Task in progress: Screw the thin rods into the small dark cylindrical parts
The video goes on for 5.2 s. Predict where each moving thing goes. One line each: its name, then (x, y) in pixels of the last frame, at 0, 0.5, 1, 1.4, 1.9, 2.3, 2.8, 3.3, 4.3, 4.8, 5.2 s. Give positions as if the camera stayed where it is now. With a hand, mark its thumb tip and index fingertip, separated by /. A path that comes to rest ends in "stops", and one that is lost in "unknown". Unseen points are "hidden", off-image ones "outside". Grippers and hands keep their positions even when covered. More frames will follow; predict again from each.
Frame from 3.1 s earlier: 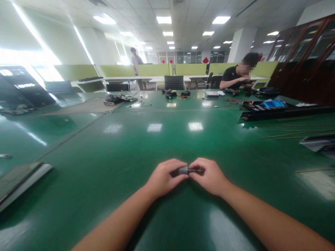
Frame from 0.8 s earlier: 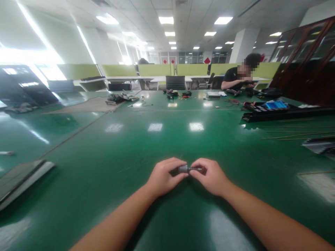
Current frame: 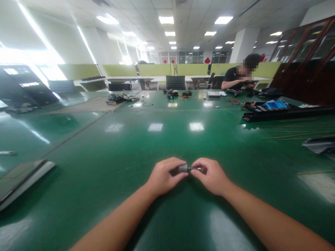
dark metal cylindrical part with shaft: (184, 169) (184, 168) (183, 167) (182, 167) (182, 166) (181, 166) (180, 165) (180, 164) (139, 150) (95, 181) (24, 232)
left hand: (187, 174)/(187, 166) (186, 174)/(187, 166) (185, 172)/(186, 165) (184, 172)/(186, 164) (183, 170)/(185, 163) (182, 170)/(184, 163) (181, 169)/(183, 162) (180, 169)/(182, 162) (144, 152)/(142, 147) unknown
right hand: (193, 171)/(192, 171) (194, 171)/(192, 170) (194, 170)/(193, 169) (194, 169)/(193, 169) (195, 169)/(194, 168) (195, 168)/(194, 168) (196, 167)/(195, 167) (196, 167)/(195, 166) (194, 167)/(194, 167) (193, 170)/(192, 170) (186, 182)/(185, 185)

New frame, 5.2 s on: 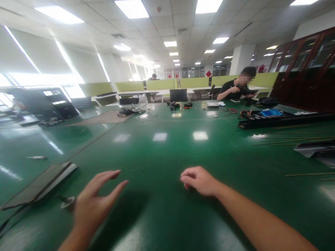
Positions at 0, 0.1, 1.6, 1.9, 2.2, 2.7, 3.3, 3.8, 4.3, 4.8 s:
dark metal cylindrical part with shaft: (68, 203) (68, 203) (68, 203) (68, 203) (84, 190) (103, 176) (179, 166) (180, 172) stops
left hand: (123, 185)/(117, 176) (154, 186)/(153, 175) unknown
right hand: (181, 180)/(181, 183) (180, 185)/(180, 186) (181, 187)/(178, 186) (181, 186)/(179, 185) (181, 186)/(179, 186) (181, 182)/(180, 187) (192, 172)/(188, 165) (190, 178)/(186, 169) (188, 177)/(185, 173) (187, 176)/(185, 174)

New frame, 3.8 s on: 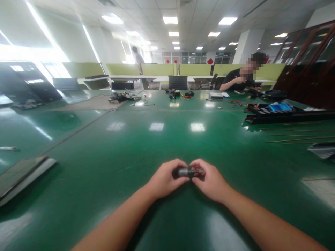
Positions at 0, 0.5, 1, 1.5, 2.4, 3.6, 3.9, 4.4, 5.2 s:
right hand: (196, 179)/(190, 168) (193, 178)/(190, 173) stops

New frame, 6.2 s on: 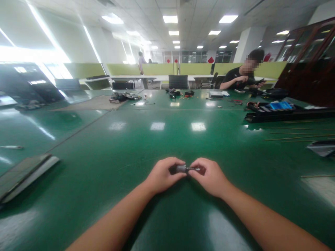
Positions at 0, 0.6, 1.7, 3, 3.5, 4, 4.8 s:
dark metal cylindrical part with shaft: (182, 169) (182, 168) (181, 167) (179, 164) (178, 163) (174, 158) (143, 155)
left hand: (185, 175)/(184, 166) (184, 175)/(184, 166) (183, 172)/(183, 163) (180, 170)/(181, 161) (180, 168)/(180, 160) (177, 163)/(175, 156) (148, 159)/(143, 152)

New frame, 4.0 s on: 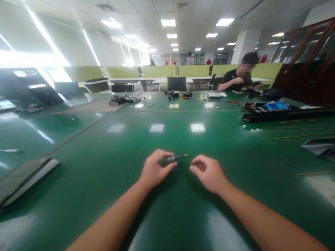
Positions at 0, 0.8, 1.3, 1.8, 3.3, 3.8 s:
dark metal cylindrical part with shaft: (172, 159) (142, 156) hidden hidden (30, 222) hidden
left hand: (175, 164)/(173, 156) (147, 160)/(143, 154) unknown
right hand: (192, 167)/(192, 166) (186, 174)/(186, 173) (185, 178)/(184, 176) (182, 177)/(182, 175) (184, 193)/(177, 182) (185, 193)/(178, 182)

